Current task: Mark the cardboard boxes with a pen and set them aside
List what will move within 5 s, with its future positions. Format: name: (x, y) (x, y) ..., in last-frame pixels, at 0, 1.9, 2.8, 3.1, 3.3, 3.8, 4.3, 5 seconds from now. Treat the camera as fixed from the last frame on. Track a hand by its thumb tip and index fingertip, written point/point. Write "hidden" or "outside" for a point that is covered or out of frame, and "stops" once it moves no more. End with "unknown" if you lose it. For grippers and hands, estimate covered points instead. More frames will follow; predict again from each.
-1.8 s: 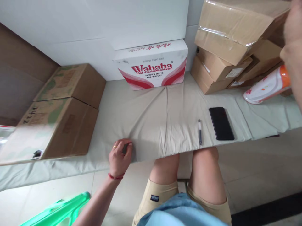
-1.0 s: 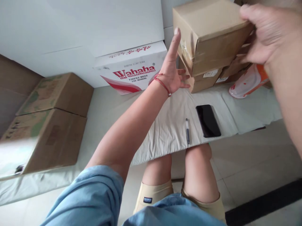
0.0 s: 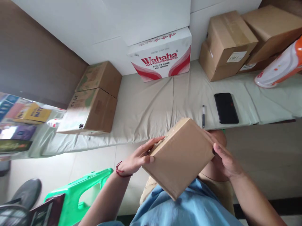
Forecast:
wide brown cardboard box: (180, 157) (190, 151) (203, 173) (201, 163) (194, 170) (189, 152) (189, 171) (163, 127)
left hand: (156, 159)/(165, 139) (166, 175)/(163, 146) (139, 188)/(164, 149) (139, 157)/(163, 147) (162, 160)/(165, 148) (163, 161)/(156, 152) (149, 155)/(157, 148) (142, 151)/(136, 145)
right hand: (213, 141)/(202, 132) (225, 158)/(216, 148) unknown

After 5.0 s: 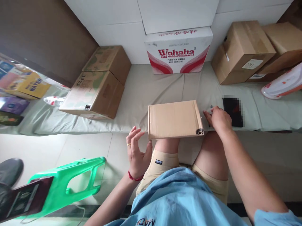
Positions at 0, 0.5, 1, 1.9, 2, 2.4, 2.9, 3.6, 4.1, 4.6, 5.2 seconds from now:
wide brown cardboard box: (175, 120) (175, 120) (175, 120) (175, 120) (175, 120) (175, 120) (175, 120) (175, 120) (175, 120) (180, 120) (156, 116)
black and clear pen: (211, 111) (209, 117) (231, 134) (224, 137) (223, 138) (219, 136) (223, 136) (227, 137) (245, 139) (224, 115) (220, 100)
left hand: (149, 140)/(146, 133) (193, 141)/(197, 123) (191, 136)/(199, 120) stops
right hand: (204, 112)/(210, 111) (207, 113)/(211, 116) (238, 128)/(225, 131) (207, 131)/(207, 133) (205, 132)/(204, 132) (204, 133)/(203, 134) (207, 133)/(206, 136) (212, 131)/(211, 133) (225, 131)/(224, 129) (215, 109)/(216, 114) (216, 145)/(213, 144)

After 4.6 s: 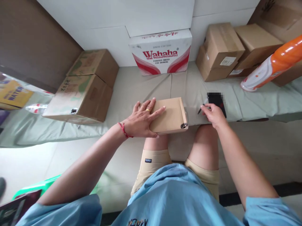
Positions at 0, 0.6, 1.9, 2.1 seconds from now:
wide brown cardboard box: (166, 116) (142, 114) (171, 121) (172, 121)
black and clear pen: (203, 107) (198, 94) stops
black smartphone: (217, 104) (217, 104) (212, 116) (199, 120)
left hand: (157, 136)/(164, 107) (136, 125)/(125, 103) (170, 130)/(160, 115) (171, 131)/(162, 116)
right hand: (200, 104)/(203, 109) (204, 138)/(201, 137) (208, 121)/(216, 114) (190, 132)/(204, 117)

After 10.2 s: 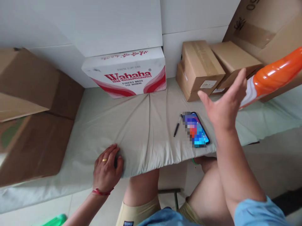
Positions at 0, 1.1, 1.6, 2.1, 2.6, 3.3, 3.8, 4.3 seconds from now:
narrow cardboard box with white label: (202, 65) (144, 142) (145, 143) (153, 144) (147, 143) (140, 149) (145, 159) (142, 146)
left hand: (119, 156)/(121, 148) (121, 158)/(120, 150) (110, 152)/(110, 141) (106, 172)/(112, 167) (115, 180)/(106, 177) (105, 178)/(97, 174) outside/(72, 207) unknown
right hand: (199, 94)/(238, 72) (159, 172)/(161, 138) (169, 145)/(170, 138) (183, 135)/(179, 126) (183, 143)/(176, 131) (180, 152)/(175, 132) (179, 144)/(175, 129) (176, 146)/(175, 130)

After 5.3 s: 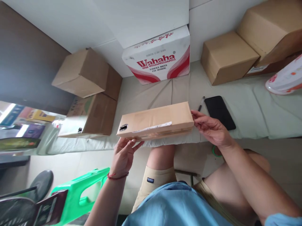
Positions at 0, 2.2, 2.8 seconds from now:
narrow cardboard box with white label: (157, 122) (174, 129) (179, 126)
black and clear pen: (201, 104) (196, 133) (156, 136)
left hand: (135, 139)/(132, 136) (161, 148)/(149, 128) (164, 147)/(152, 128)
right hand: (199, 130)/(197, 121) (175, 125)/(180, 125) (148, 142)/(151, 144)

